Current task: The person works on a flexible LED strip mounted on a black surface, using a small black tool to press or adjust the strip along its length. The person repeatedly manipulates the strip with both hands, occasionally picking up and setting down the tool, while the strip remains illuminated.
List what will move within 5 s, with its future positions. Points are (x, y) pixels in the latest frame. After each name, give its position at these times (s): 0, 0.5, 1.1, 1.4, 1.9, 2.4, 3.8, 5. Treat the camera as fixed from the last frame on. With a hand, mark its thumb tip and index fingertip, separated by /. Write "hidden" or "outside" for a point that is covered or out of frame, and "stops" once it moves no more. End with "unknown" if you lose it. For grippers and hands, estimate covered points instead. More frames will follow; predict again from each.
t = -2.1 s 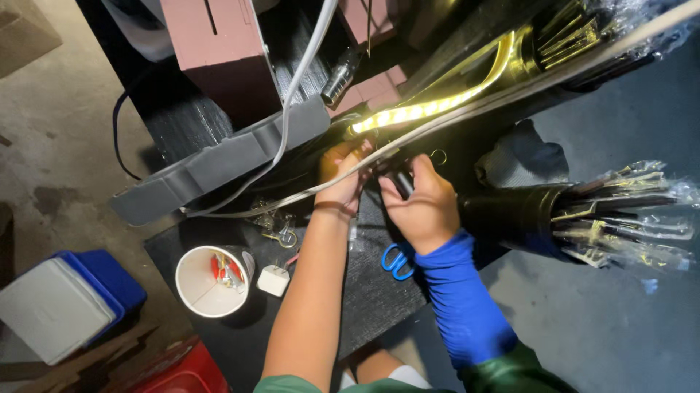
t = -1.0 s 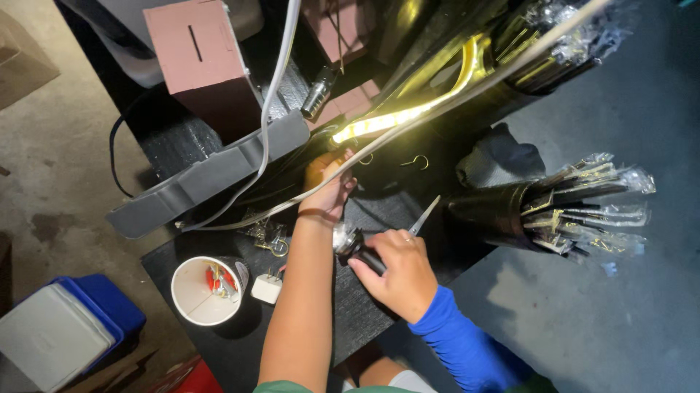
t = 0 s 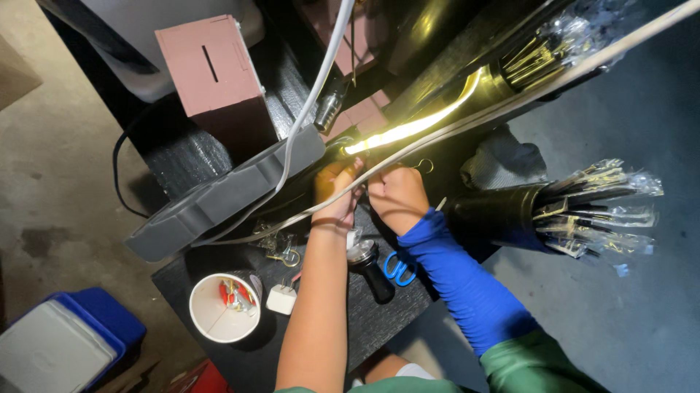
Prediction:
left hand: (360, 161)/(361, 164) (354, 159)/(355, 160) (355, 158)/(355, 162) (351, 159)/(354, 163) (349, 156)/(351, 157) (358, 157)/(360, 158) (356, 156)/(359, 159) (344, 155)/(347, 159)
right hand: (369, 172)/(369, 176) (365, 155)/(350, 162) (365, 179)/(368, 180) (368, 165)/(359, 171) (367, 179)/(375, 169) (370, 158)/(367, 181) (370, 168)/(369, 180) (366, 154)/(360, 174)

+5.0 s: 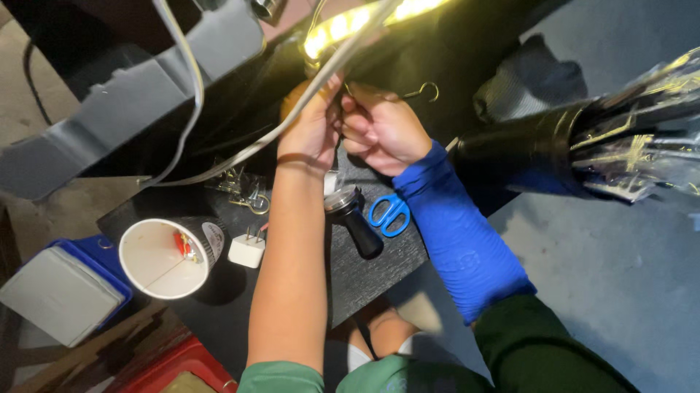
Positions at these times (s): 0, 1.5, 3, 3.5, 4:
left hand: (334, 80)/(339, 86) (328, 72)/(320, 88) (304, 87)/(304, 118) (309, 89)/(309, 119) (318, 73)/(317, 97)

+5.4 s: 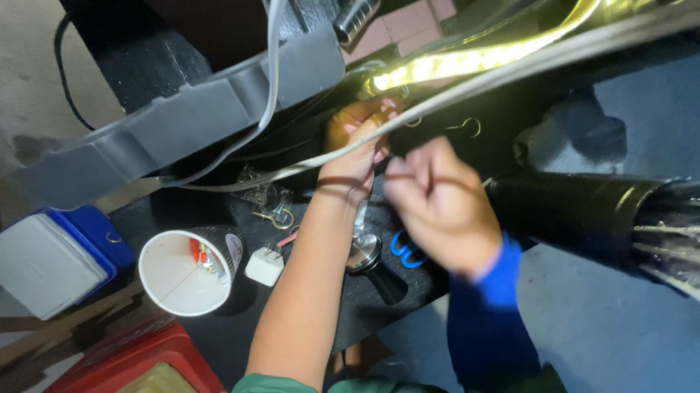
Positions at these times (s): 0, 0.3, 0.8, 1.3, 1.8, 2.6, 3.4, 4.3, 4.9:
black tamper-like tool with metal head: (377, 271) (373, 258) (439, 158) (440, 194) (426, 148) (411, 205) (391, 222) stops
left hand: (389, 110)/(393, 104) (391, 108)/(396, 103) (405, 109)/(407, 103) (407, 106)/(412, 103) (404, 107)/(406, 100) (397, 103)/(400, 102) (406, 99)/(411, 101) stops
right hand: (395, 183)/(409, 178) (365, 276)/(392, 261) (423, 174)/(453, 167) (418, 180)/(454, 177) (410, 162)/(447, 168) (399, 189)/(436, 194) (431, 110)/(435, 134) (417, 112)/(416, 102) (422, 103)/(417, 111)

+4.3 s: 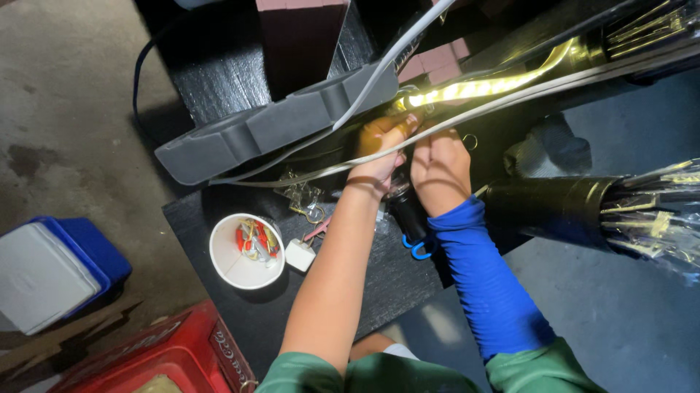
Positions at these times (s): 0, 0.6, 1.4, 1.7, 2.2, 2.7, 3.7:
left hand: (414, 118)/(419, 120) (413, 116)/(419, 118) (411, 115)/(416, 117) (411, 120)/(418, 122) (407, 118)/(409, 126) (396, 123)/(402, 121) (387, 135)/(376, 156)
right hand: (424, 129)/(422, 121) (428, 122)/(423, 129) (422, 129)/(429, 127) (419, 131)/(421, 132) (419, 121)/(417, 127) (417, 121)/(411, 132) (376, 157)/(376, 143)

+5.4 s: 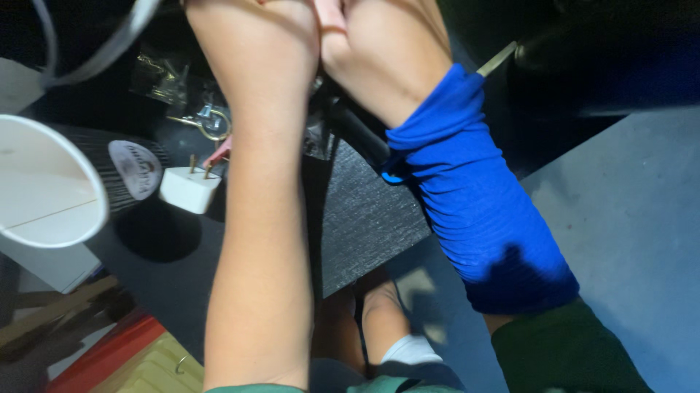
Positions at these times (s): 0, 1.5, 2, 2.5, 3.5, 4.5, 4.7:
long off-white flat cable: (118, 44) (118, 44) (118, 44) (118, 44) (118, 44) outside outside
left hand: outside/(272, 0) outside outside outside outside (188, 69)/(187, 64) (215, 64)/(218, 66)
right hand: outside/(333, 9) outside outside outside outside (280, 5)/outside outside

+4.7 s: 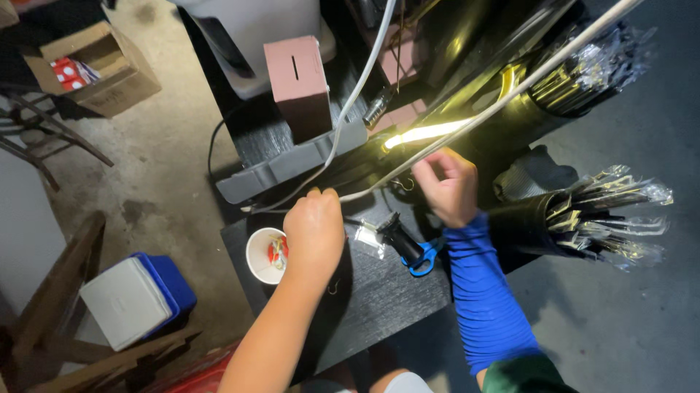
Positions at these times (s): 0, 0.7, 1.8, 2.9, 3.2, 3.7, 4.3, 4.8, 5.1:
long off-white flat cable: (429, 151) (457, 141) (430, 102) (416, 114) (420, 111) (403, 108) (412, 118) stops
left hand: (327, 210)/(328, 211) (369, 162)/(363, 161) (398, 176)/(389, 146) (392, 176)/(378, 152) (384, 168)/(377, 161) (363, 169)/(352, 164) (374, 308)/(376, 301) (262, 270)/(260, 250) (264, 240)/(269, 239)
right hand: (413, 162)/(416, 164) (427, 165)/(431, 152) (425, 100)/(428, 99) (416, 131)/(431, 131) (411, 170)/(412, 155) (393, 181)/(384, 164) (377, 318)/(359, 281) (335, 278)/(336, 251) (389, 191)/(390, 179)

